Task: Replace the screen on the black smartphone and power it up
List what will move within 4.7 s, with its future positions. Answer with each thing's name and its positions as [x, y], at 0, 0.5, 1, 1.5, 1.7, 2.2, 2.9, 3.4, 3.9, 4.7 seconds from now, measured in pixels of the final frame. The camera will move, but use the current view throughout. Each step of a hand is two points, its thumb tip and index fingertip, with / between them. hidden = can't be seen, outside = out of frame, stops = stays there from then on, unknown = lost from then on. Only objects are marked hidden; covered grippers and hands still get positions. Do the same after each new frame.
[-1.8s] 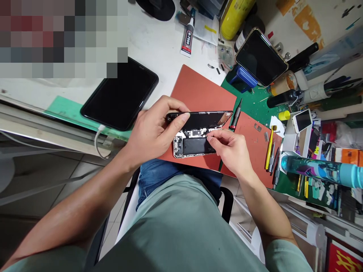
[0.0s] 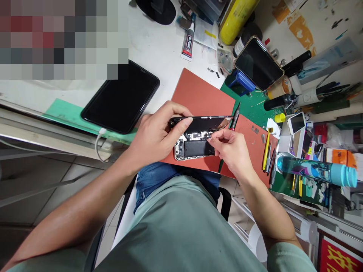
black smartphone with silver edge: [197, 141] [197, 140] [196, 141] [194, 141] [194, 141] [195, 141] [194, 141] [194, 141] [197, 140] [203, 146]
left hand: [188, 121]/[187, 117] [191, 123]/[194, 120] [192, 124]/[195, 122] [191, 124]/[196, 123] [190, 124]/[195, 123] [191, 124]/[196, 123] [191, 124]/[196, 124] [191, 125]/[197, 124] [192, 128]/[198, 126] [190, 160]/[200, 137]
right hand: [209, 139]/[210, 142] [204, 135]/[208, 144] [203, 134]/[206, 143] [203, 133]/[205, 141] [203, 134]/[206, 142] [203, 134]/[208, 141] [202, 133]/[208, 140] [203, 131]/[206, 139] [231, 132]/[228, 137] [230, 144]/[231, 144]

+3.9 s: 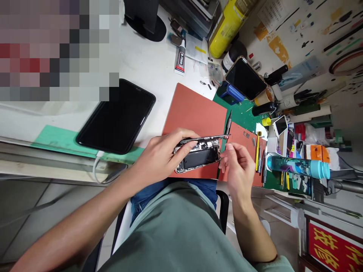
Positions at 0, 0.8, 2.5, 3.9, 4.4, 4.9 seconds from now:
black smartphone with silver edge: [198, 154] [203, 157] outside [61, 243] [77, 236] [94, 222]
black smartphone in dark case: [116, 117] [116, 117] [116, 117] [116, 117] [157, 148] [155, 154]
white charging cable: [98, 158] [98, 158] [98, 158] [158, 173] [168, 178] [165, 180]
left hand: [193, 144]/[197, 139] [191, 172]/[199, 150] unknown
right hand: [228, 143]/[224, 147] [228, 154]/[227, 152] [104, 268]/[82, 238] [144, 185]/[158, 178] [161, 191]/[163, 179] [160, 194]/[160, 183]

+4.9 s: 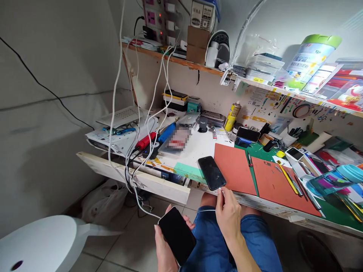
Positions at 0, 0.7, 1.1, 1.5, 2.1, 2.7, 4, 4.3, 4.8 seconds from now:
black smartphone with silver edge: [177, 236] [181, 232] [183, 233] [184, 232] [184, 233] [189, 221] [197, 211] [200, 210] [205, 212]
black smartphone in dark case: [212, 173] [212, 171] [211, 170] [211, 170] [202, 155] stops
white charging cable: [220, 191] [222, 191] [227, 196] [219, 189] [214, 184] [242, 250] [240, 237] [239, 238] [238, 239]
left hand: [160, 223]/[171, 208] [168, 215]/[179, 202] [169, 215]/[180, 202] [172, 216]/[182, 202] [170, 218]/[180, 202] [183, 212]/[190, 193] [198, 203]/[208, 186] [203, 202]/[210, 183] [209, 202]/[210, 181]
right hand: [221, 191]/[218, 190] [222, 190]/[218, 189] [223, 191]/[222, 188] [209, 185]/[224, 181] [211, 184]/[211, 189] [252, 253]/[238, 260] [251, 235]/[245, 252] [251, 236]/[243, 254] [251, 239]/[239, 251]

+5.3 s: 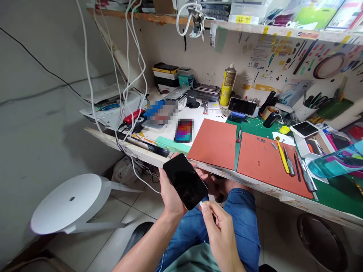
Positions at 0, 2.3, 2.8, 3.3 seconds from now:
black smartphone with silver edge: [185, 181] [209, 141] stops
white charging cable: [202, 205] [210, 159] stops
left hand: [163, 166]/[177, 152] [214, 211]/[212, 207] unknown
right hand: [203, 207]/[199, 204] [243, 214]/[236, 202] [245, 209]/[242, 203] [244, 207]/[240, 201]

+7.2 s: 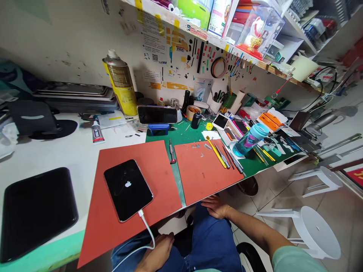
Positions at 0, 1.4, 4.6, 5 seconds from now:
cracked black phone screen: hidden hidden [272, 198] [256, 211]
left hand: [172, 238]/[173, 243] [172, 238]/[172, 246] [216, 238]/[214, 238] [248, 208]/[244, 206]
right hand: [208, 211]/[200, 206] [207, 210]/[200, 206] [281, 197]/[274, 201] [266, 211]/[257, 208]

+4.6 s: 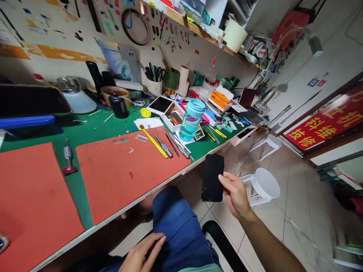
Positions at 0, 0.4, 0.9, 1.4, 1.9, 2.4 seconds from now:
cracked black phone screen: [213, 178] [200, 196] [200, 199] stops
left hand: [163, 240]/[166, 239] [190, 197]/[192, 195] [193, 201]/[193, 204] [200, 200]/[189, 209] [199, 199]/[187, 211] [195, 195]/[188, 212]
right hand: [219, 175]/[217, 180] [207, 194]/[201, 192] [205, 195]/[202, 194] [203, 197]/[201, 196] stops

